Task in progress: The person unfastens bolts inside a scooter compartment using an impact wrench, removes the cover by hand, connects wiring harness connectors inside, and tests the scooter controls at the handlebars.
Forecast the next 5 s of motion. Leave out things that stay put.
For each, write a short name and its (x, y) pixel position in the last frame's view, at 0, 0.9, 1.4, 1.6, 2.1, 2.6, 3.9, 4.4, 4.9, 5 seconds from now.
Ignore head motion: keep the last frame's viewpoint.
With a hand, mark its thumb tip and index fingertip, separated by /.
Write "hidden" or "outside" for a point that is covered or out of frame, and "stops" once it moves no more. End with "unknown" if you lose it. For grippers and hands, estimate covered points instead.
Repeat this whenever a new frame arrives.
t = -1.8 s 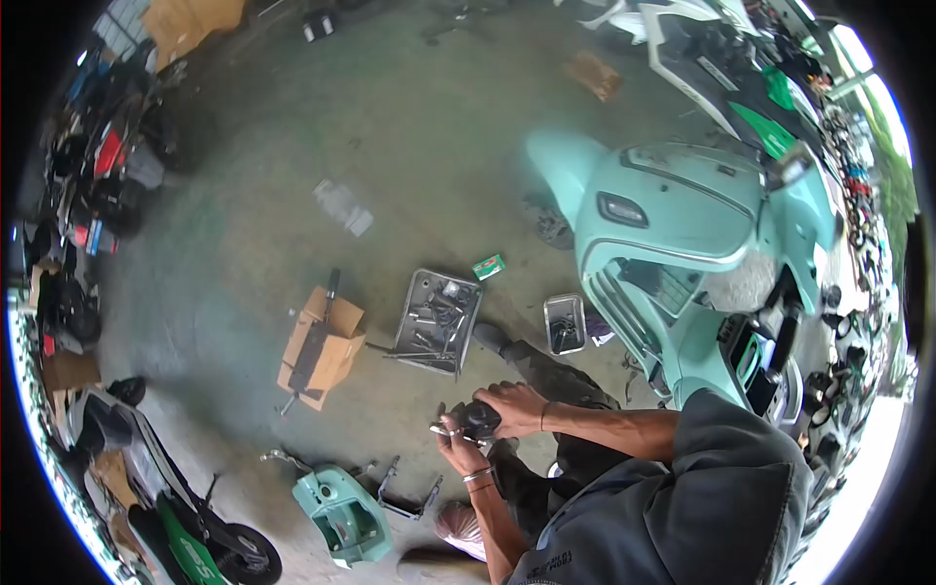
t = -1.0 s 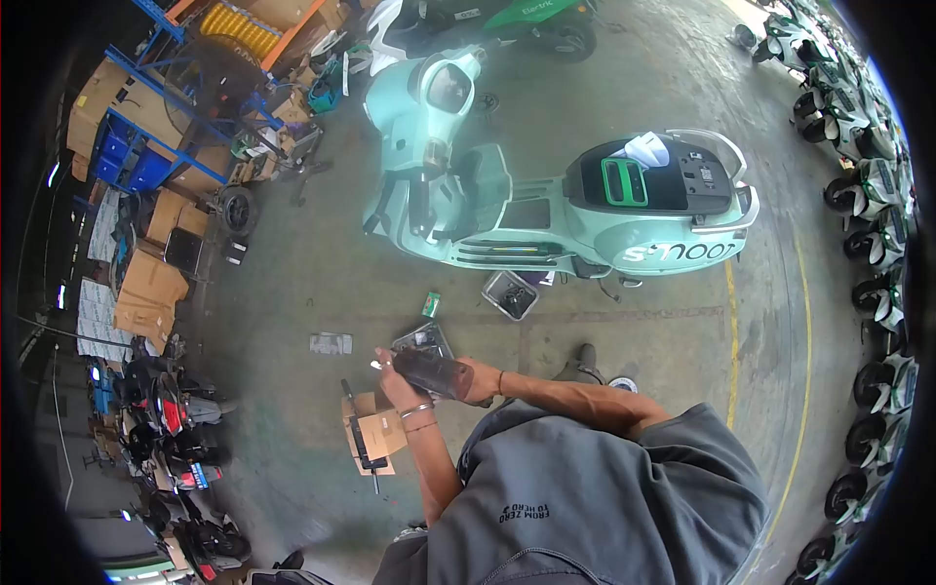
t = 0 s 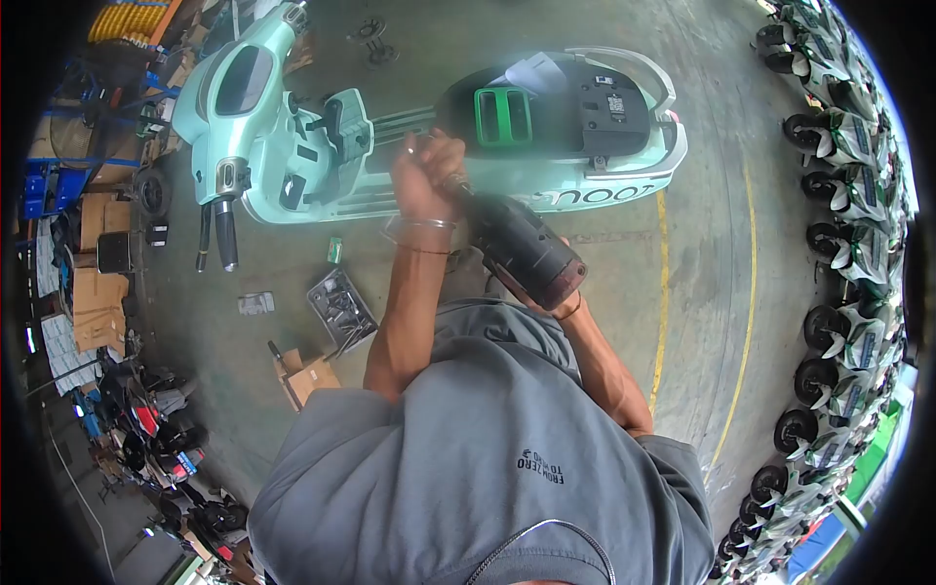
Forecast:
cordless impact wrench with extension: (524, 249) (608, 79) (670, 59) (679, 64) (644, 60) (608, 68) (703, 141) (690, 117) (692, 107) (692, 116)
white folded paper: (532, 73) (532, 73) (532, 73) (532, 73) (532, 73) (532, 73) (549, 83) (553, 103) hidden hidden
left hand: (406, 129)/(431, 132) outside outside outside outside outside/(565, 11) (530, 80)/(542, 61) (542, 101)/(543, 100) (541, 124)/(538, 131) (543, 103)/(538, 108)
right hand: (497, 273)/(506, 262) (552, 119)/(564, 98) (630, 78)/(637, 58) (647, 85)/(655, 61) (645, 73)/(644, 51) (630, 74)/(628, 54) (673, 137)/(686, 130) (662, 119)/(674, 109) (665, 110)/(675, 98) (667, 121)/(676, 110)

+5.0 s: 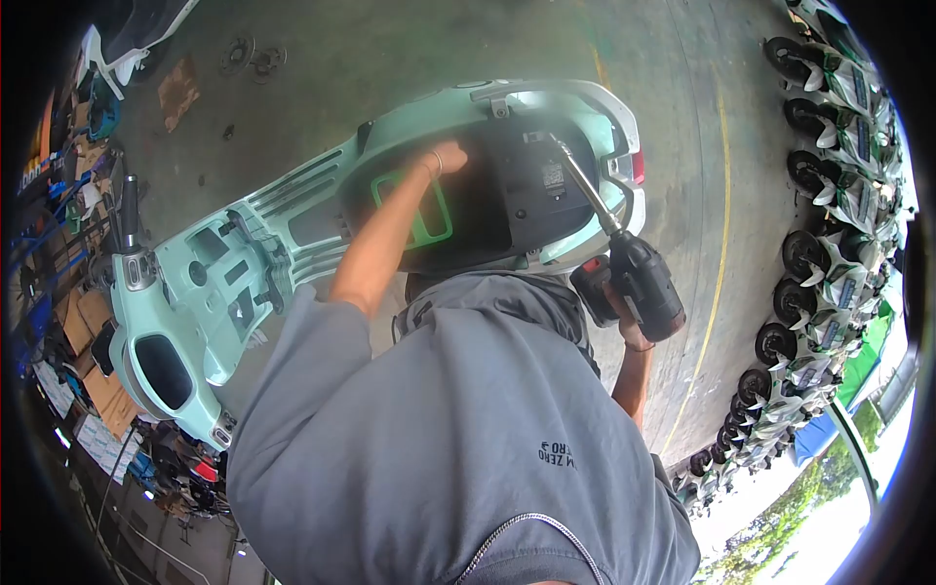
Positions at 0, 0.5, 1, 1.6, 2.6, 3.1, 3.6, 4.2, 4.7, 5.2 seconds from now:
cordless impact wrench with extension: (642, 282) (593, 314) (586, 288) (572, 265) (602, 219) (592, 185) (579, 198) (376, 265) (378, 260) (388, 259)
left hand: (457, 160)/(454, 159) (542, 227)/(548, 241) (543, 226)/(544, 233) (531, 217)/(541, 219) (541, 165)/(553, 177) (532, 153)/(545, 160) (522, 160)/(537, 168) (354, 250)/(362, 242) (366, 249)/(373, 238) (389, 242)/(386, 235)
right hand: (606, 289)/(624, 266) (574, 330)/(585, 311) (574, 317)/(578, 287) (574, 281)/(581, 260) (591, 260)/(596, 236) (576, 224)/(574, 200) (578, 244)/(583, 215) (378, 276)/(386, 248) (372, 272)/(381, 242) (381, 266)/(376, 237)

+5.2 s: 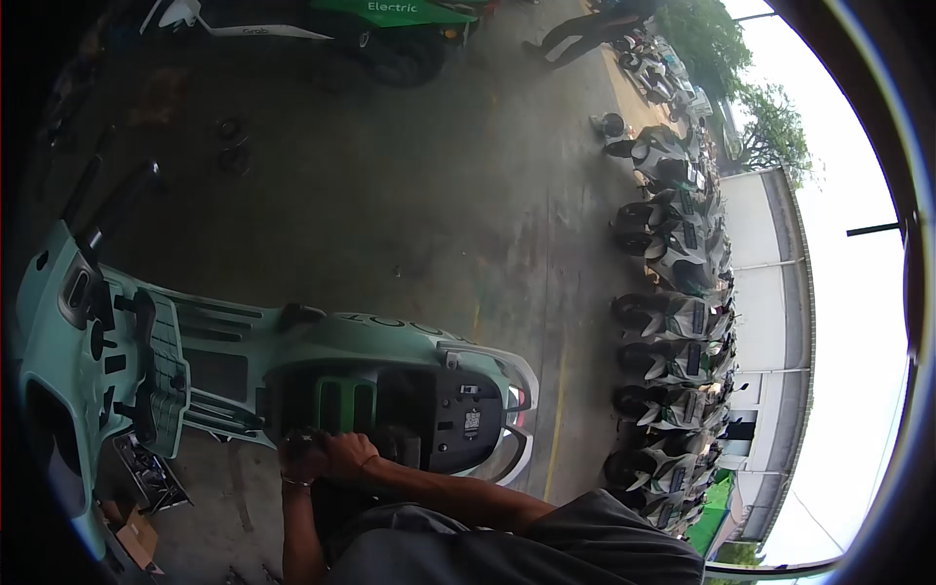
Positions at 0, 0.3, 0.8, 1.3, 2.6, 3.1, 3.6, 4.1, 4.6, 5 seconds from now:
cordless impact wrench with extension: (304, 453) (305, 456) (320, 455) (318, 453) (307, 451) (313, 417) (310, 408) (304, 417) (336, 480) (433, 564)
left hand: (288, 433)/(292, 426) (309, 435)/(300, 434) (303, 436)/(315, 434) (302, 434)/(316, 435) (283, 438)/(303, 431) (293, 395)/(311, 397) (284, 389)/(309, 385) (286, 395)/(310, 394) (308, 434)/(326, 443) (405, 513)/(417, 518)
right hand: (323, 464)/(316, 433) (321, 466)/(312, 433) (326, 472)/(322, 436) (324, 470)/(333, 446) (321, 458)/(319, 434) (320, 435)/(326, 402) (314, 418)/(322, 394) (320, 429)/(327, 413) (353, 507)/(357, 468) outside/(452, 551)

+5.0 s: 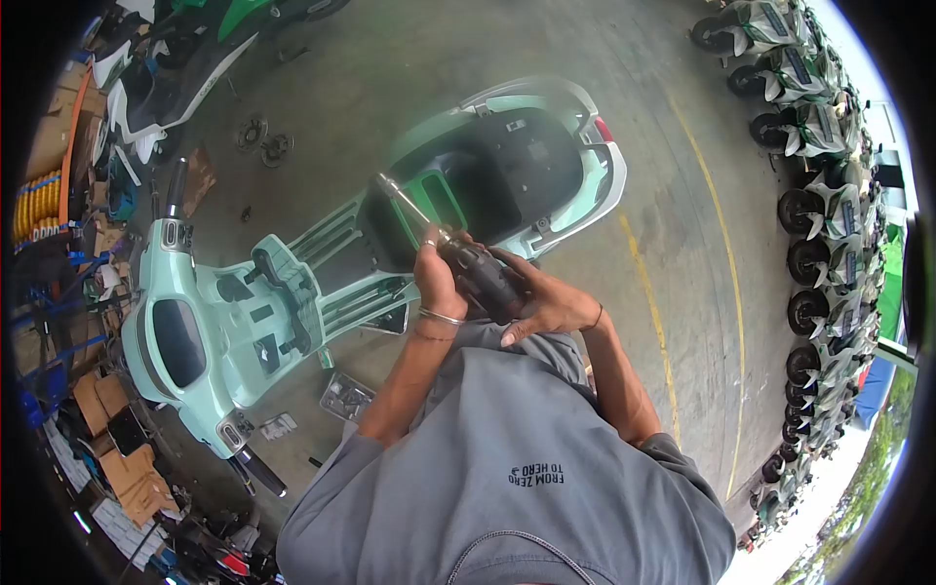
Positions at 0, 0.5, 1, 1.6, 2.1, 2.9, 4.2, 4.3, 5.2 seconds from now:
cordless impact wrench with extension: (484, 278) (631, 312) (611, 344) (569, 342) (578, 334) hidden hidden hidden hidden
left hand: (431, 227)/(451, 231) (656, 293)/(650, 293) (609, 301)/(596, 301) (510, 309)/(496, 311) (524, 309)/(511, 312) (475, 198)/(411, 204) (445, 210)/(419, 212) (449, 208)/(436, 213) (447, 205)/(443, 217)
right hand: (505, 343)/(496, 253) (649, 344)/(662, 313) (620, 345)/(631, 346) (582, 326)/(581, 345) (584, 324)/(598, 335) (580, 182)/(599, 168) (560, 150)/(577, 139) (561, 151)/(578, 141) (556, 145)/(580, 142)

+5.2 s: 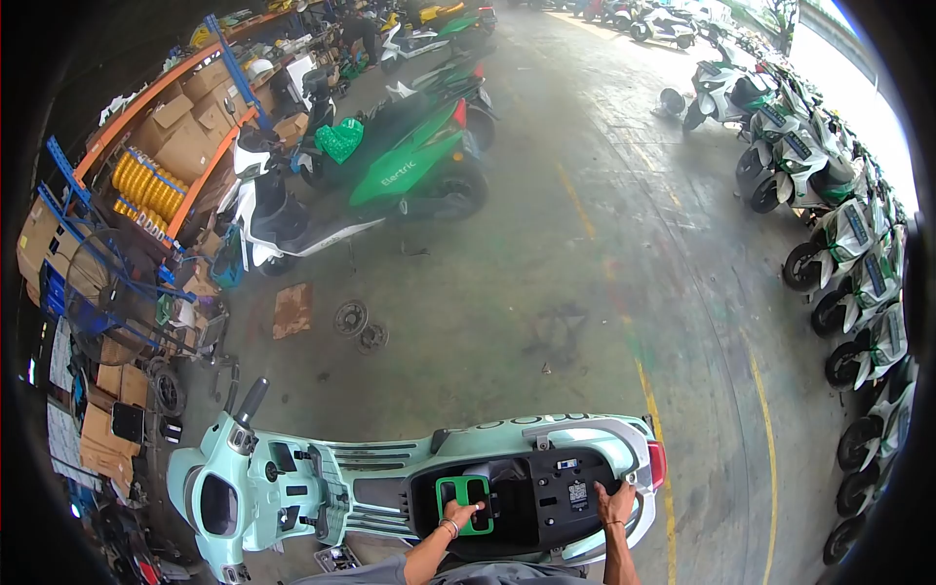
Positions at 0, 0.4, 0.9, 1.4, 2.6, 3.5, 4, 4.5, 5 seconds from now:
black compartment tub with green insert: (507, 500) (508, 499) (524, 496) (547, 518) (559, 504) (521, 521) (471, 510) stops
left hand: (483, 506)/(477, 512) (483, 504)/(476, 512) (481, 505)/(474, 505) (435, 522)/(437, 518) (436, 521)/(441, 516) (425, 518)/(432, 509) (411, 525)/(413, 516) (409, 570)/(398, 568) outside
right hand: (597, 487)/(623, 482) (592, 484)/(619, 484) (595, 479)/(621, 486) (602, 503)/(614, 496) (584, 513)/(601, 509) (572, 533)/(572, 519) (571, 547)/(586, 533) (560, 529)/(573, 503) (504, 579)/(514, 563)

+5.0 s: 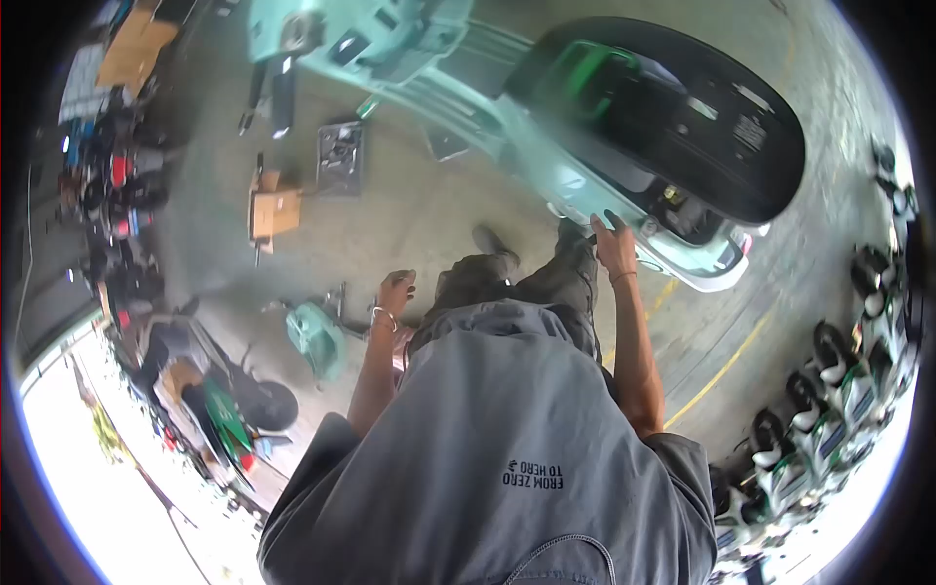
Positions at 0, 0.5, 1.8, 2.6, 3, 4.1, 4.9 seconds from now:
purple cloth: hidden (473, 125) (473, 125) (485, 117) (333, 145) (422, 293) (693, 307)
small metal-capped hand tool: hidden hidden hidden hidden (348, 161) (418, 271) (667, 240)
left hand: (411, 270)/(410, 272) (400, 389)/(408, 385) unknown
right hand: (595, 213)/(605, 208) (341, 247)/(350, 226) unknown

